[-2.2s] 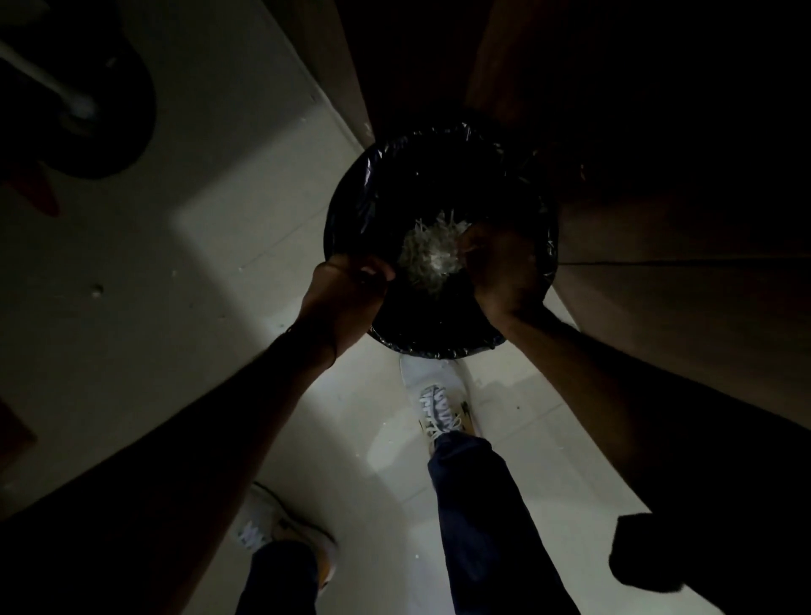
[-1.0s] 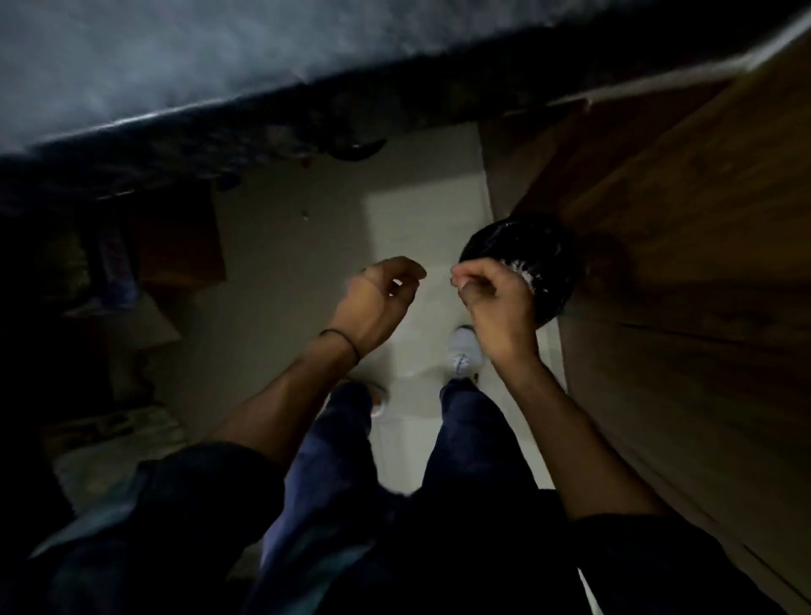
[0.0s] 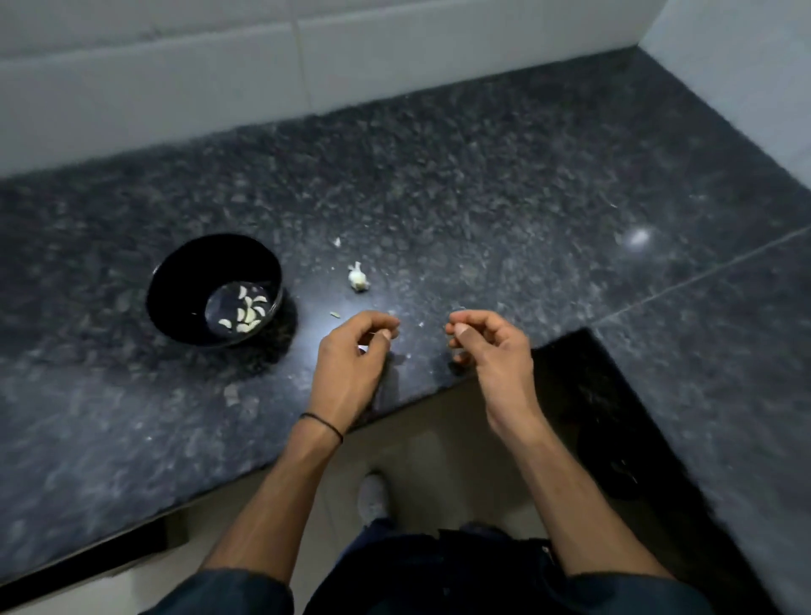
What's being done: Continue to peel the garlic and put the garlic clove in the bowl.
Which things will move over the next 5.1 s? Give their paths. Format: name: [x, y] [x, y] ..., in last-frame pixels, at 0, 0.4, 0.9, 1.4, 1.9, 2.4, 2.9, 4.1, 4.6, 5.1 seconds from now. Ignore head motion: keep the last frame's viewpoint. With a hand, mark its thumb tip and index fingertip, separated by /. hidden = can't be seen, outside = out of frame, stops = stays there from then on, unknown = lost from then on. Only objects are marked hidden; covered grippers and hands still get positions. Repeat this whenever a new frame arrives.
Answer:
garlic bulb: [357, 278] [357, 278] [358, 278] [360, 271] [356, 262] [366, 247] [369, 236] [372, 251] [371, 272] [373, 272]
small peeled garlic clove: [335, 314] [334, 308] [313, 301] [289, 294] [261, 285] hidden hidden hidden hidden hidden
left hand: [387, 335]/[401, 331] [334, 313]/[337, 298] [331, 312]/[336, 308] [273, 293]/[274, 286] [259, 284]/[265, 267] [363, 258]/[353, 246] [370, 251]/[356, 228] [375, 259]/[369, 237] [376, 277]/[365, 257] [395, 308]/[394, 304]
right hand: [462, 334]/[455, 325] [389, 276]/[377, 261] [366, 285]/[353, 272] [366, 277]/[354, 263] [360, 264]/[356, 263] [374, 242]/[365, 249] [382, 228]/[372, 234] [401, 230]/[399, 239] [406, 256]/[398, 254] [397, 293]/[392, 295]

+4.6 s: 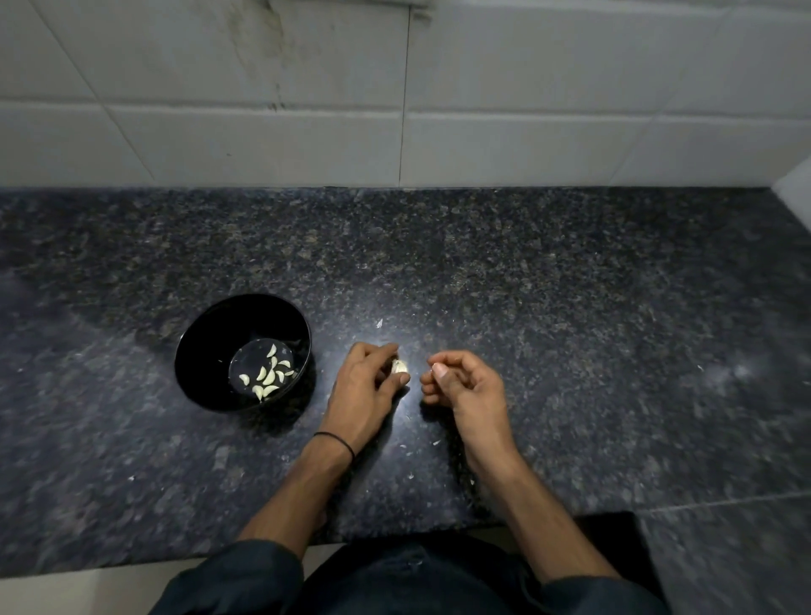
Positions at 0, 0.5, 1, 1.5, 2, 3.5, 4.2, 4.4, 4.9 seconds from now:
small garlic clove: hidden [412, 412] [429, 401] [443, 389] [433, 394] [427, 386] [418, 386] [419, 387] hidden
left hand: [403, 373]/[399, 348] [410, 422]/[410, 417] [420, 405]/[420, 420] [434, 385]/[442, 409] [427, 389]/[424, 399] [414, 378]/[415, 393] [409, 381]/[412, 399] [409, 379]/[418, 396] [418, 379]/[426, 399]
right hand: [438, 367]/[429, 364] [416, 407]/[410, 407] [434, 396]/[433, 409] [450, 383]/[447, 395] [437, 382]/[435, 399] [434, 388]/[434, 403] [422, 384]/[422, 394] [424, 383]/[421, 390] [432, 380]/[436, 395]

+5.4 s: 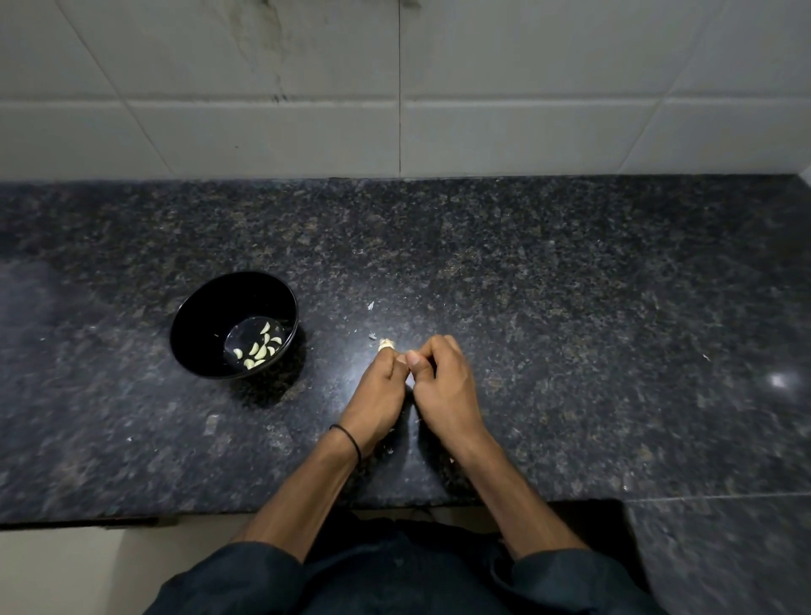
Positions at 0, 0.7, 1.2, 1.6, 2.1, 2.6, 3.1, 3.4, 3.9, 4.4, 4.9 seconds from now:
left hand: [405, 352]/[410, 372] [404, 348]/[406, 366] [398, 347]/[399, 369] [400, 351]/[401, 372] [395, 359]/[406, 365] [408, 370]/[412, 373] [408, 366]/[415, 371] [403, 366]/[405, 370] [396, 369]/[400, 374] [400, 368]/[406, 375] [397, 362]/[406, 377]
right hand: [413, 353]/[422, 371] [417, 345]/[424, 373] [418, 356]/[417, 365] [420, 362]/[413, 368] [425, 364]/[420, 368] [423, 360]/[421, 371] [432, 359]/[427, 368] [427, 361]/[423, 364] stops

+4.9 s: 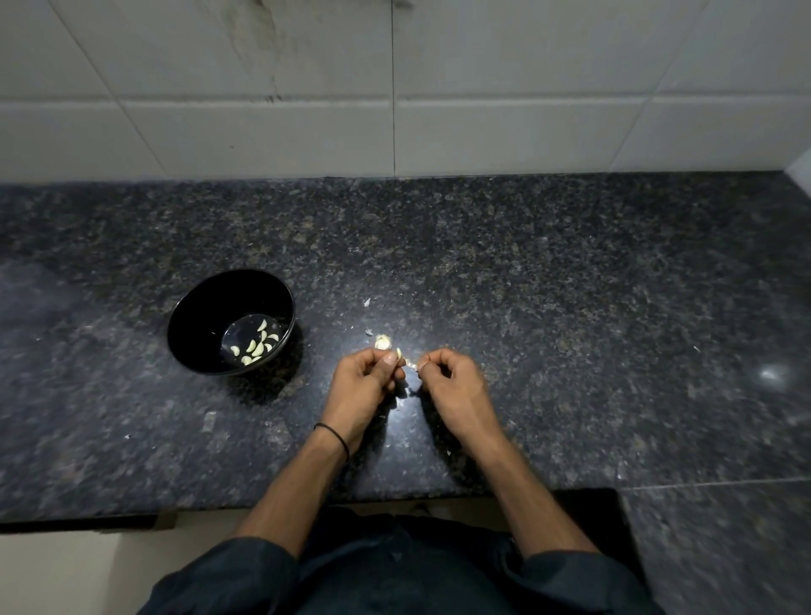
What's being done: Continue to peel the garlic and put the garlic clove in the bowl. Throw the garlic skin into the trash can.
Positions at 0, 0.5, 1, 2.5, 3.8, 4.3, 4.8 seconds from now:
small garlic clove: [399, 354] [376, 360] [355, 366] stops
papery garlic skin: [413, 366] [412, 376] [405, 377] hidden hidden hidden [477, 431]
left hand: [393, 357]/[402, 371] [376, 362]/[378, 367] [351, 368]/[353, 363] [347, 408]/[355, 406] [350, 406]/[351, 409] [352, 405]/[353, 407] [358, 404]/[361, 409]
right hand: [421, 361]/[416, 371] [415, 367]/[421, 372] [418, 372]/[419, 371] [395, 387]/[389, 386] [450, 430]/[440, 410] [426, 433]/[426, 419] [475, 433]/[481, 424]

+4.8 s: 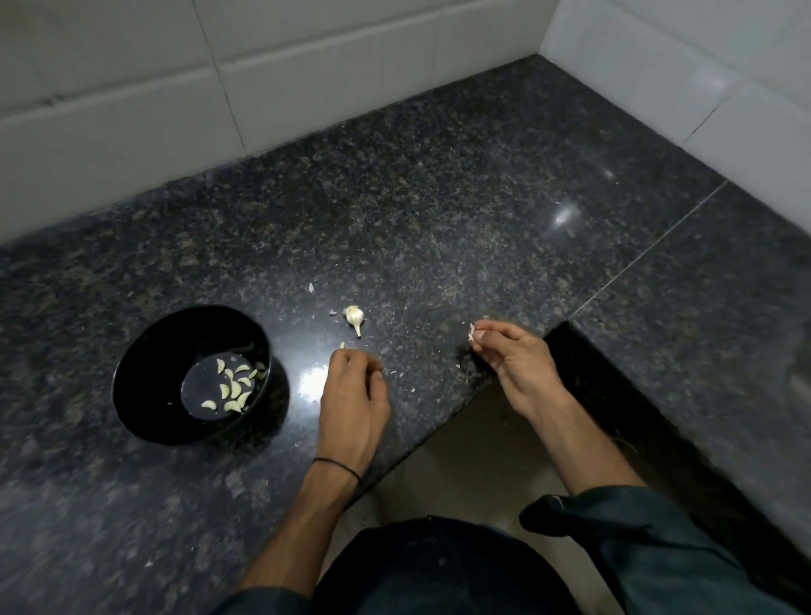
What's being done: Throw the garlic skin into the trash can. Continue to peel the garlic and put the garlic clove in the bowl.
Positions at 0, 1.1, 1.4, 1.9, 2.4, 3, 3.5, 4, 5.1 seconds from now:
papery garlic skin: [473, 334] outside outside outside hidden hidden hidden hidden hidden
left hand: [372, 373]/[378, 374] outside outside outside outside outside outside [621, 517]/[640, 506] [348, 351]/[332, 345]
right hand: [472, 336]/[473, 326] outside outside outside outside outside outside [687, 558]/[674, 541] [379, 309]/[370, 304]

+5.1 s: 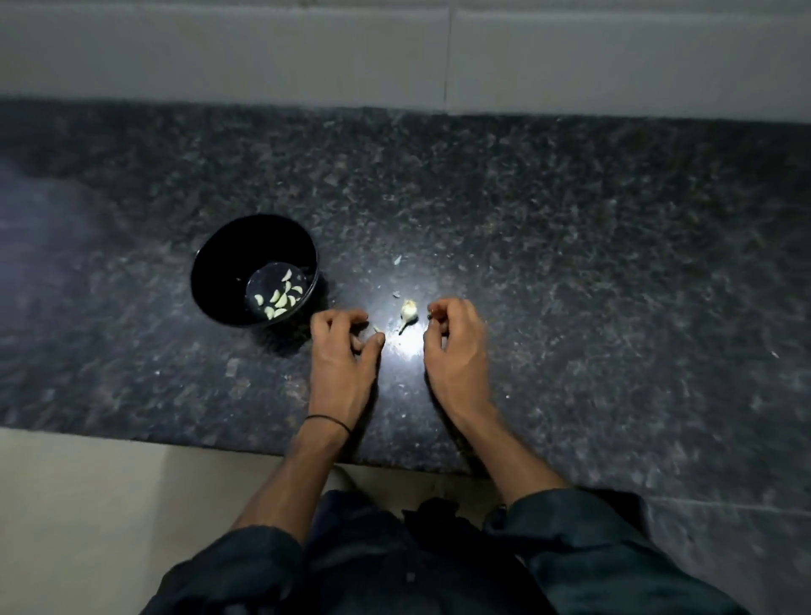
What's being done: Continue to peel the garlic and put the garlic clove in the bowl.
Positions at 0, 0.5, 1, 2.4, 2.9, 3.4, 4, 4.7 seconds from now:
garlic bulb: [408, 312] [408, 312] [408, 312] [416, 286] [426, 286] [418, 283] [418, 292] [416, 295]
small garlic clove: [378, 330] [338, 315] [296, 299] hidden hidden hidden hidden hidden
left hand: [378, 338]/[368, 322] [360, 309]/[364, 319] [283, 288]/[280, 289] [401, 302]/[397, 280] [408, 294]/[412, 270] [410, 296]/[412, 270] [410, 301]/[412, 274] [408, 299]/[420, 280]
right hand: [435, 322]/[430, 312] [434, 326]/[427, 315] [434, 327]/[428, 316] [414, 294]/[422, 279] [425, 288]/[432, 276] [427, 291]/[422, 277] [428, 290]/[418, 288] [424, 294]/[413, 288]

